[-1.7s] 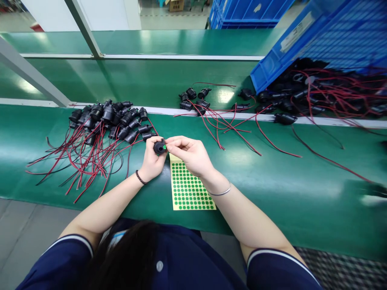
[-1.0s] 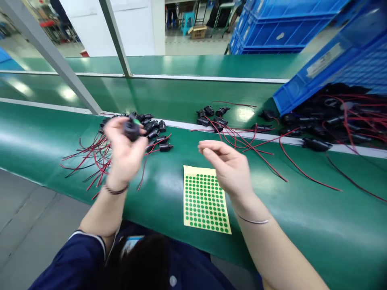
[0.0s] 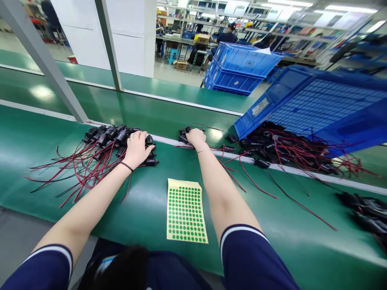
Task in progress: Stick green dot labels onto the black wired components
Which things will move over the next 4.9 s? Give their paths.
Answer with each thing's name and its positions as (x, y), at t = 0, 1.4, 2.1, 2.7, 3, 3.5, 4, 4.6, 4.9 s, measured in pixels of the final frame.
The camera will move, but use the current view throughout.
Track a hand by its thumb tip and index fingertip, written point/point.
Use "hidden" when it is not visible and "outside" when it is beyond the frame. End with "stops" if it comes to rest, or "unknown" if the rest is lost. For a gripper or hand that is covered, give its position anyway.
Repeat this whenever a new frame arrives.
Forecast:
black wired component: hidden (167, 170) (173, 184) (166, 172) stops
left hand: (152, 145)/(148, 135) (176, 172)/(171, 169) (172, 192)/(176, 184) (172, 175)/(170, 168) (170, 174)/(170, 167) stops
right hand: (186, 134)/(187, 135) (181, 190)/(179, 187) (181, 190)/(180, 189) (178, 173)/(180, 174) (174, 170)/(181, 157) (176, 170)/(177, 172) (173, 172)/(174, 172) stops

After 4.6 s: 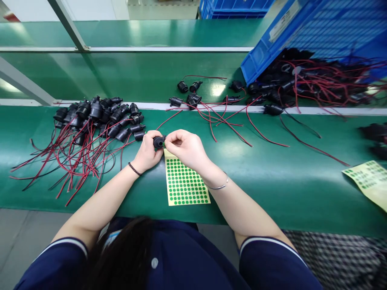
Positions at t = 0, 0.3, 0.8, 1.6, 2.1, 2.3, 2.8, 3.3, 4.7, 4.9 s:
green dot label: (164, 143) hidden hidden (159, 138) (156, 136) (157, 139) (159, 140) (160, 141) hidden hidden
left hand: (160, 146)/(160, 138) (160, 145)/(160, 138) (162, 145)/(159, 137) (160, 143)/(155, 134) (159, 142)/(152, 133) (159, 142)/(152, 133) (160, 141)/(154, 135) (159, 141)/(154, 135) (160, 143)/(158, 137) (160, 143)/(157, 137)
right hand: (167, 143)/(166, 145) (167, 144)/(166, 146) (160, 145)/(164, 139) (162, 139)/(165, 137) (161, 144)/(156, 138) (161, 145)/(155, 138) (161, 144)/(158, 143) (163, 141)/(160, 142) (163, 144)/(163, 146) (163, 145)/(162, 147)

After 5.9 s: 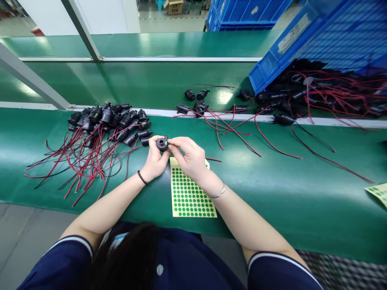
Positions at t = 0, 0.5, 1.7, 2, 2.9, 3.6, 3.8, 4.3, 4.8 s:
black wired component: (162, 144) (180, 140) (85, 91) hidden hidden hidden hidden hidden hidden
black wired component: (183, 110) (183, 110) (183, 110) (183, 110) (175, 97) (187, 178) (185, 181) (173, 163) (173, 163)
yellow sheet of green dot labels: (192, 189) (192, 189) (192, 189) (192, 189) (192, 189) (197, 207) (196, 207) (189, 184) (189, 185)
left hand: (168, 149)/(163, 140) (181, 150)/(182, 139) (102, 106)/(86, 85) (137, 120)/(133, 114) (174, 139)/(172, 128) (189, 185)/(192, 179) (187, 189)/(191, 181) (175, 169)/(176, 160) (176, 169)/(176, 160)
right hand: (171, 147)/(165, 144) (190, 140)/(183, 143) (233, 90)/(237, 74) (200, 110)/(198, 109) (176, 102)/(178, 96) (201, 186)/(199, 181) (199, 182)/(198, 176) (187, 163)/(185, 160) (186, 164)/(186, 166)

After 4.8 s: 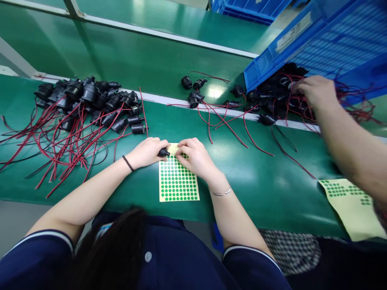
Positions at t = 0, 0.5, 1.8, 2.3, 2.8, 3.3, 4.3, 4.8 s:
black wired component: (163, 152) (151, 135) (155, 139) (154, 138) (152, 136) (148, 133) (152, 138) (149, 135)
green dot label: hidden (169, 133) hidden hidden (158, 137) (154, 132) (155, 134) (155, 136)
left hand: (166, 159)/(167, 150) (164, 140)/(157, 129) (156, 141)/(159, 133) (155, 141)/(158, 133) (155, 139)/(153, 130) (155, 136)/(149, 128) (157, 139)/(153, 133) (156, 137)/(151, 131)
right hand: (177, 154)/(177, 157) (169, 133)/(172, 133) (164, 142)/(165, 141) (160, 142)/(164, 136) (156, 140)/(161, 133) (160, 139)/(154, 136) (160, 139)/(159, 141) (158, 140)/(157, 143)

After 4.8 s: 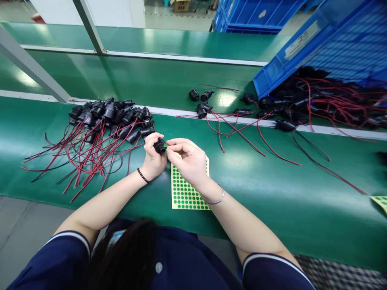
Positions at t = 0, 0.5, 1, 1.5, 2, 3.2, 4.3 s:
black wired component: (160, 146) (161, 149) (161, 145) (164, 148) (167, 150) (168, 146) (169, 146)
green dot label: (165, 146) (167, 146) (168, 147) (170, 147) hidden (174, 144) (175, 145)
left hand: (166, 147)/(161, 142) (167, 148)/(162, 144) (167, 146)/(162, 140) (166, 148)/(165, 143) (167, 148)/(170, 145) (170, 150)/(169, 141) (169, 150)/(169, 141)
right hand: (168, 150)/(166, 152) (170, 149)/(166, 150) (170, 150)/(164, 149) (170, 149)/(170, 150) (172, 150)/(173, 153) (175, 144)/(176, 147) (176, 146)/(176, 148)

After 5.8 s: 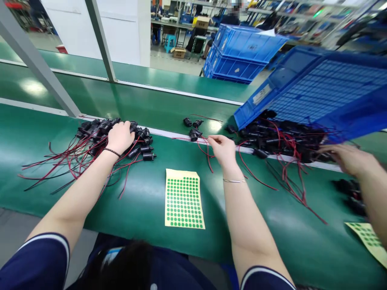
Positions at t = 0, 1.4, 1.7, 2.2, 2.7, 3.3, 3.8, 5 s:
black wired component: (196, 134) (174, 169) (175, 170) (174, 170) (172, 168) (171, 167) (171, 168) (169, 165)
green dot label: hidden hidden hidden hidden (184, 174) (176, 169) (176, 171) (175, 165)
left hand: (134, 132)/(130, 127) (180, 177)/(176, 166) (179, 179)/(176, 167) (179, 178)/(175, 167) (178, 176)/(172, 165) (172, 170)/(172, 165) (170, 171)/(172, 166) (174, 168)/(170, 162)
right hand: (207, 138)/(206, 138) (185, 180)/(184, 178) (186, 180)/(185, 182) (185, 183)/(183, 181) (184, 175)/(186, 177) (176, 170)/(178, 171) (177, 172)/(177, 172) (175, 167)/(174, 165)

